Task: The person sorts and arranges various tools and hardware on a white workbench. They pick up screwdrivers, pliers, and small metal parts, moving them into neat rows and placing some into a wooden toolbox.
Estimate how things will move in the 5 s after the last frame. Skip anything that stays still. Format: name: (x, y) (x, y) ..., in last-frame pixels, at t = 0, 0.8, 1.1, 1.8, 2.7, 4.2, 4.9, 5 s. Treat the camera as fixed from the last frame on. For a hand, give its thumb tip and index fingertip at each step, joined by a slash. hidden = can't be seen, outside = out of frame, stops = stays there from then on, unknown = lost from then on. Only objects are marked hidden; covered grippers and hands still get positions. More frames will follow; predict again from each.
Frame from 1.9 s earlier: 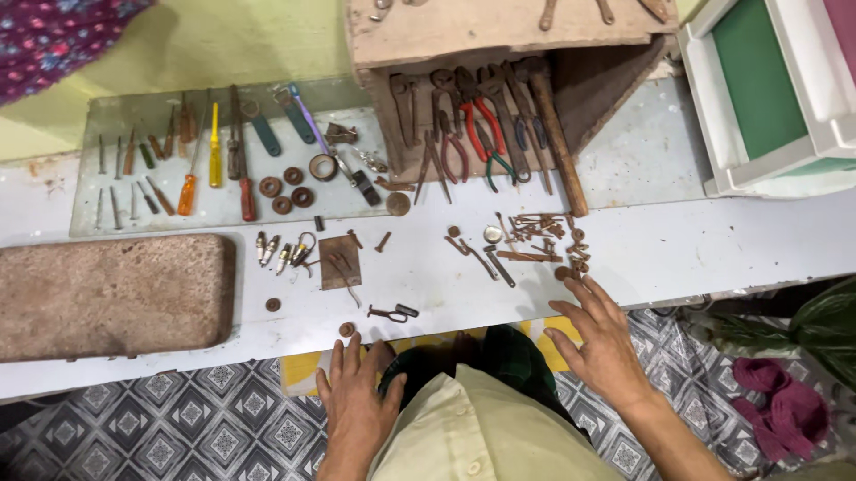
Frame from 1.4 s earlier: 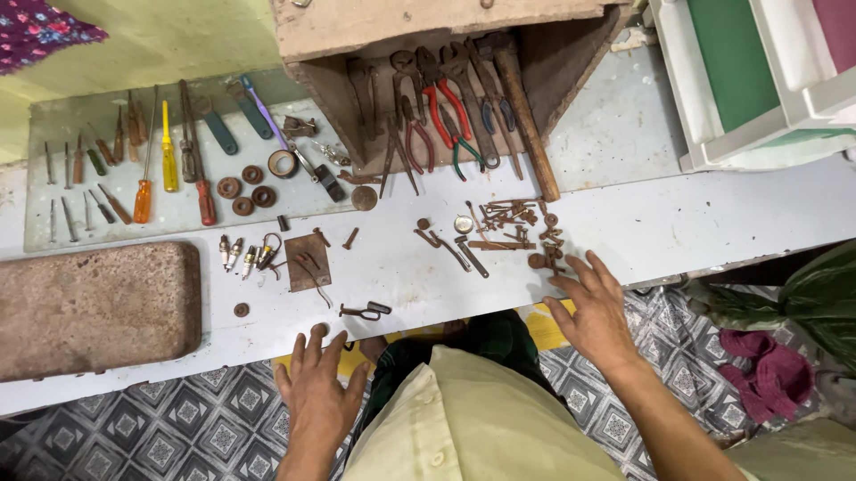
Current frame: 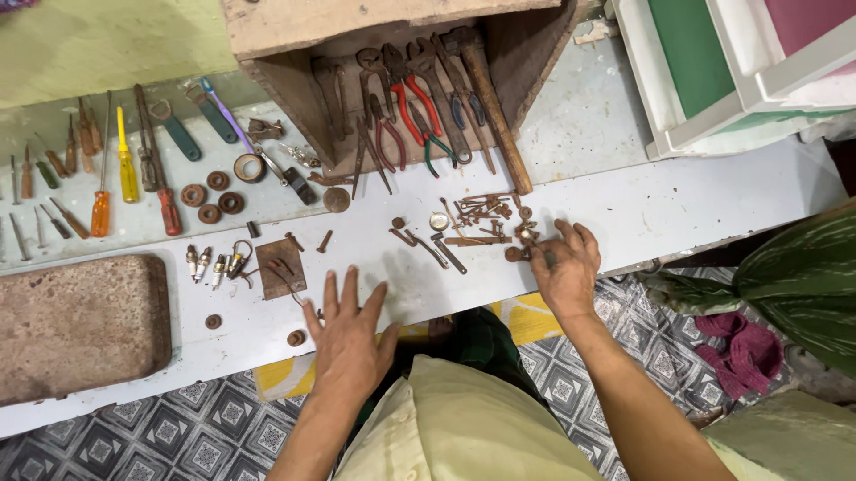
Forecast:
short rusty bolt: hidden (407, 289) (380, 289) (248, 37) (266, 22) stops
rusty bolt: hidden (533, 257) (535, 261) (336, 46) (293, 5) stops
left hand: (394, 328)/(383, 281) (395, 304)/(395, 291) (377, 310)/(373, 297) (277, 74)/(258, 65) (295, 127)/(252, 85) (418, 311)/(407, 265) (443, 284)/(453, 277) (437, 278)/(440, 276)
right hand: (535, 254)/(539, 249) (534, 265)/(534, 253) (538, 266)/(545, 262) (366, 73)/(377, 63) (500, 171)/(509, 155) (534, 271)/(544, 259) (477, 282)/(479, 272) (467, 281)/(470, 271)

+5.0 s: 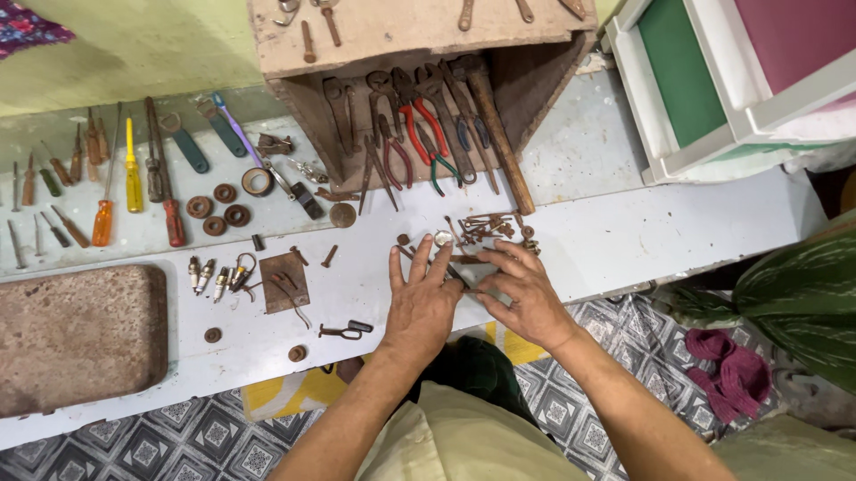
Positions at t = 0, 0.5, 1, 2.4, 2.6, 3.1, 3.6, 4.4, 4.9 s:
long rusty bolt: hidden (399, 267) (357, 248) (297, 69) (294, 62) stops
thin bent rusty rod: hidden (511, 223) (493, 217) (374, 22) stops
thick rusty bolt: hidden hidden hidden hidden hidden hidden (533, 247) (530, 229) (511, 238)
left hand: (449, 295)/(452, 293) (392, 282)/(389, 275) (348, 270)/(345, 264) (304, 77)/(286, 87) (324, 102)/(299, 95) (382, 309)/(369, 284) (374, 329)/(364, 309) (390, 342)/(383, 319) (390, 330)/(377, 289)
right hand: (478, 298)/(481, 288) (516, 221)/(521, 221) (518, 233)/(521, 228) (462, 111)/(472, 103) (549, 211)/(558, 203) (551, 289)/(556, 275) (530, 265)/(535, 243) (528, 236)/(534, 231) (519, 250)/(523, 242)

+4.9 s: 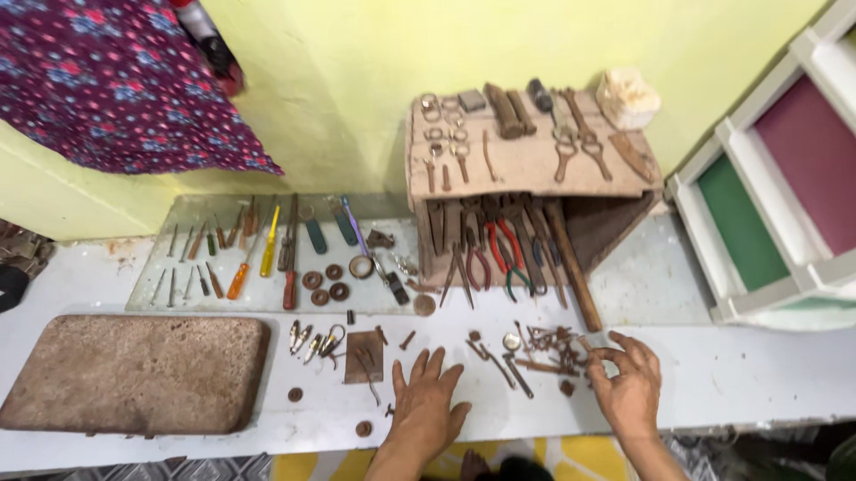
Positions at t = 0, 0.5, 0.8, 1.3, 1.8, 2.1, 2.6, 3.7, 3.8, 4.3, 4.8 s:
thick rusty bolt: (586, 346) (483, 166) stops
flat metal strip: (519, 377) (519, 377) (519, 377) (519, 377) (519, 377) (522, 380) (532, 401) (527, 412) (527, 400) (537, 341) (529, 178)
left hand: (463, 409)/(457, 368) (452, 425)/(450, 391) (446, 441)/(440, 410) (466, 413)/(460, 362) (472, 433)/(462, 380) (471, 440)/(461, 391) (484, 449)/(479, 404) (490, 428)/(499, 393) (494, 425)/(501, 392) (514, 339)/(513, 333) (506, 244)/(489, 196)
right hand: (593, 359)/(597, 352) (487, 173)/(494, 173) (487, 181)/(497, 180) (555, 396)/(567, 368) (529, 401)/(538, 395) (534, 401)/(539, 397) (534, 438)/(547, 416) (551, 427)/(552, 419) (552, 415)/(553, 408) (561, 350)/(561, 343) (552, 201)/(552, 189)

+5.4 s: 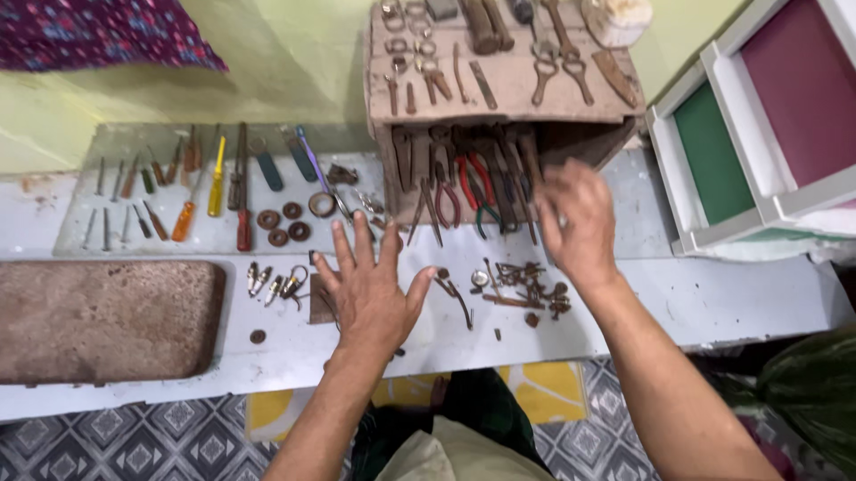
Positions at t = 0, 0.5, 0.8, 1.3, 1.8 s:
thin rusty nail: (491, 274) (491, 274) (492, 268) (484, 263) (469, 255)
left hand: (431, 273)/(392, 224) (415, 337)/(387, 293) (419, 341)/(395, 297) (426, 340)/(405, 295) (450, 272)/(447, 263)
right hand: (544, 204)/(544, 194) (514, 305)/(514, 298) (495, 300)/(497, 299) (485, 279)/(484, 273) (499, 245)/(494, 243)

